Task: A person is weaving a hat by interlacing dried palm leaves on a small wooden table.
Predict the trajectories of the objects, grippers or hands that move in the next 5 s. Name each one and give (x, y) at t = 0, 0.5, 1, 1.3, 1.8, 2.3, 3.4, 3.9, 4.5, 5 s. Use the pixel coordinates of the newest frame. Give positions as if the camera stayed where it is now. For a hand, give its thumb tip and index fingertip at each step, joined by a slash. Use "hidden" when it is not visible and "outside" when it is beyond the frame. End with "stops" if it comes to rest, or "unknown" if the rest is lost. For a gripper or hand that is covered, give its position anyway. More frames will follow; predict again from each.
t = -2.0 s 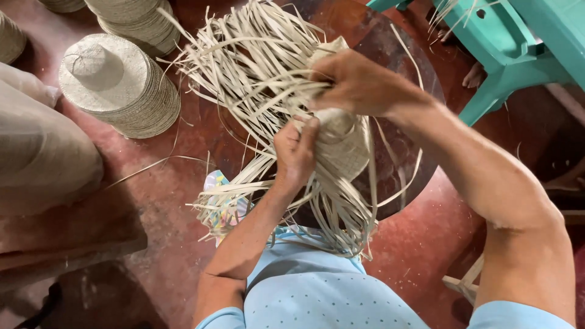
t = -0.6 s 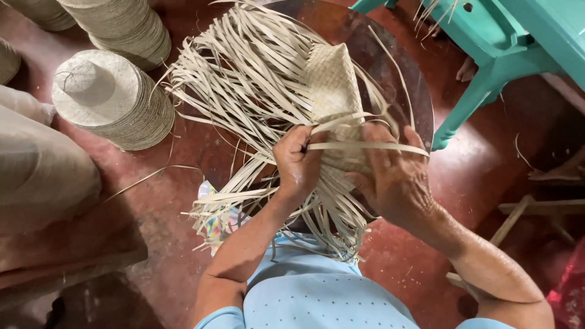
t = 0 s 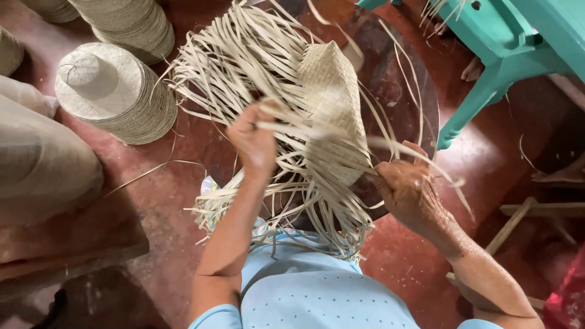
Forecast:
partly woven palm leaf hat: (309, 111) (308, 112) (307, 115) (319, 103) (309, 105) (305, 106) (278, 138) (285, 89) (272, 91) (281, 103)
left hand: (268, 108)/(278, 115) (153, 112)/(174, 125) (328, 185)/(295, 136) (334, 172)/(313, 118) (211, 154)/(200, 126) (283, 214)/(279, 196) (200, 54)/(208, 48) (229, 30)/(184, 26) (256, 114)/(261, 111) (301, 140)/(295, 146)
right hand: (370, 176)/(378, 182) (371, 165)/(382, 176) (356, 176)/(373, 155) (341, 182)/(394, 135) (354, 170)/(356, 153) (331, 178)/(372, 133) (295, 243)/(301, 254) (254, 188)/(252, 185) (291, 170)/(293, 147) (333, 143)/(337, 121)

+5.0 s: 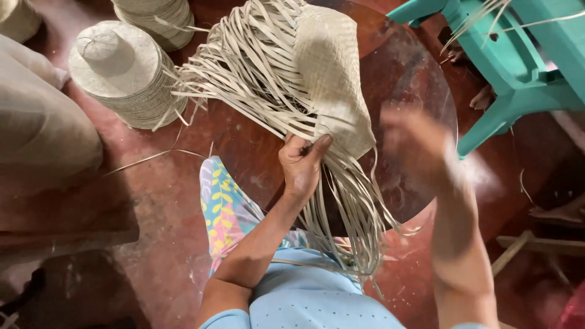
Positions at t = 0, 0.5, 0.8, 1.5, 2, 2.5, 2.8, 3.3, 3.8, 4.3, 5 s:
partly woven palm leaf hat: (311, 101) (321, 102) (378, 111) (363, 113) (360, 109) (362, 113) (359, 114) (355, 116) (365, 117) (360, 119) (358, 121)
left hand: (326, 140)/(318, 146) (333, 153)/(329, 153) (366, 168)/(362, 174) (353, 161)/(347, 170) (348, 162)/(347, 161) (359, 164)/(354, 159) (356, 161)/(355, 157) (351, 154)/(350, 162) (339, 216)/(334, 224) (355, 166)/(338, 163) (341, 163)/(336, 170)
right hand: (365, 145)/(370, 124) (342, 61)/(343, 45) (443, 111)/(451, 104) (408, 127)/(418, 114) (421, 107)/(421, 104) (377, 150)/(370, 148) (359, 150)/(361, 148) (365, 172)/(369, 191) (354, 165)/(358, 185) (347, 170)/(353, 189) (346, 173)/(346, 187)

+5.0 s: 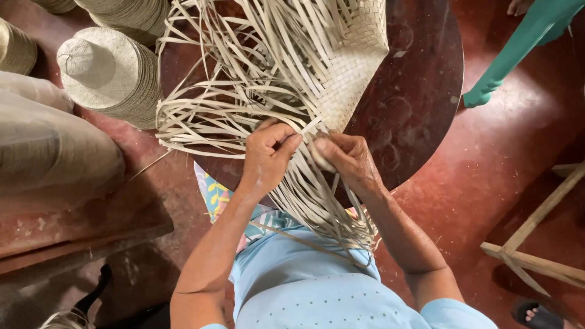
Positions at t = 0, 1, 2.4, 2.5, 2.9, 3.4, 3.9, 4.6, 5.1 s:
left hand: (302, 134)/(299, 144) (309, 135)/(308, 136) (313, 129)/(311, 129) (312, 128)/(310, 127) (310, 131)/(310, 128) (311, 133)/(310, 126) (310, 135)/(310, 132) (303, 128)/(300, 139) (301, 125)/(298, 142)
right hand: (313, 144)/(317, 159) (305, 117)/(317, 127) (319, 166)/(325, 158) (328, 161)/(329, 148) (323, 149)/(325, 143) (319, 157)/(320, 152) (331, 137)/(331, 147) (306, 116)/(303, 125) (330, 134)/(330, 143)

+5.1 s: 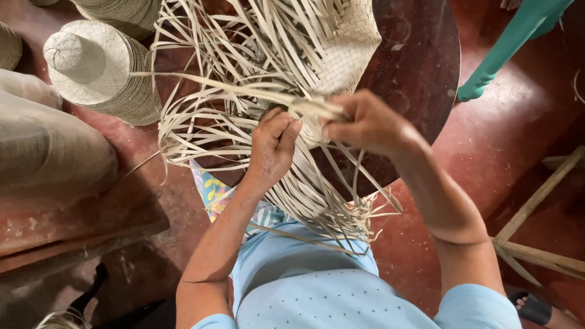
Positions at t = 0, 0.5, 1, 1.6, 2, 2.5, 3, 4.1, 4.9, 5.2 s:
left hand: (300, 121)/(297, 137) (309, 115)/(305, 134) (307, 121)/(297, 140) (312, 126)/(303, 136) (310, 123)/(308, 123) (304, 119)/(291, 139) (312, 113)/(305, 129) (310, 115)/(307, 129) (310, 115)/(285, 137) (310, 112)/(293, 134)
right hand: (329, 129)/(329, 138) (325, 156)/(344, 157) (324, 145)/(329, 149) (322, 110)/(323, 117) (311, 108)/(308, 111) (329, 110)/(337, 117) (335, 157)/(342, 154) (323, 108)/(311, 102) (303, 92)/(301, 97) (325, 111)/(325, 118)

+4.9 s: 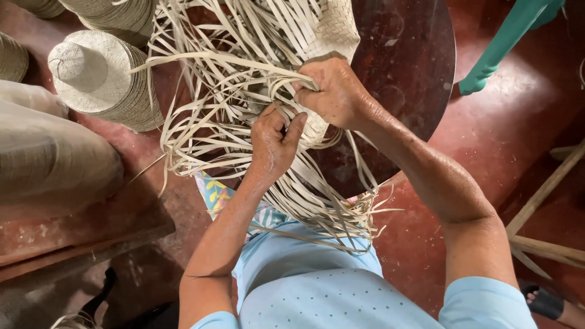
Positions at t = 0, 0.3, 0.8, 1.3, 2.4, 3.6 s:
left hand: (303, 114)/(278, 136) (302, 111)/(286, 133) (304, 120)/(298, 130) (310, 119)/(304, 124) (285, 126)/(279, 133) (300, 109)/(296, 121)
right hand: (295, 91)/(293, 96) (317, 109)/(317, 116) (347, 122)/(353, 117) (306, 181)/(320, 142) (325, 170)/(328, 172) (305, 109)/(308, 104)

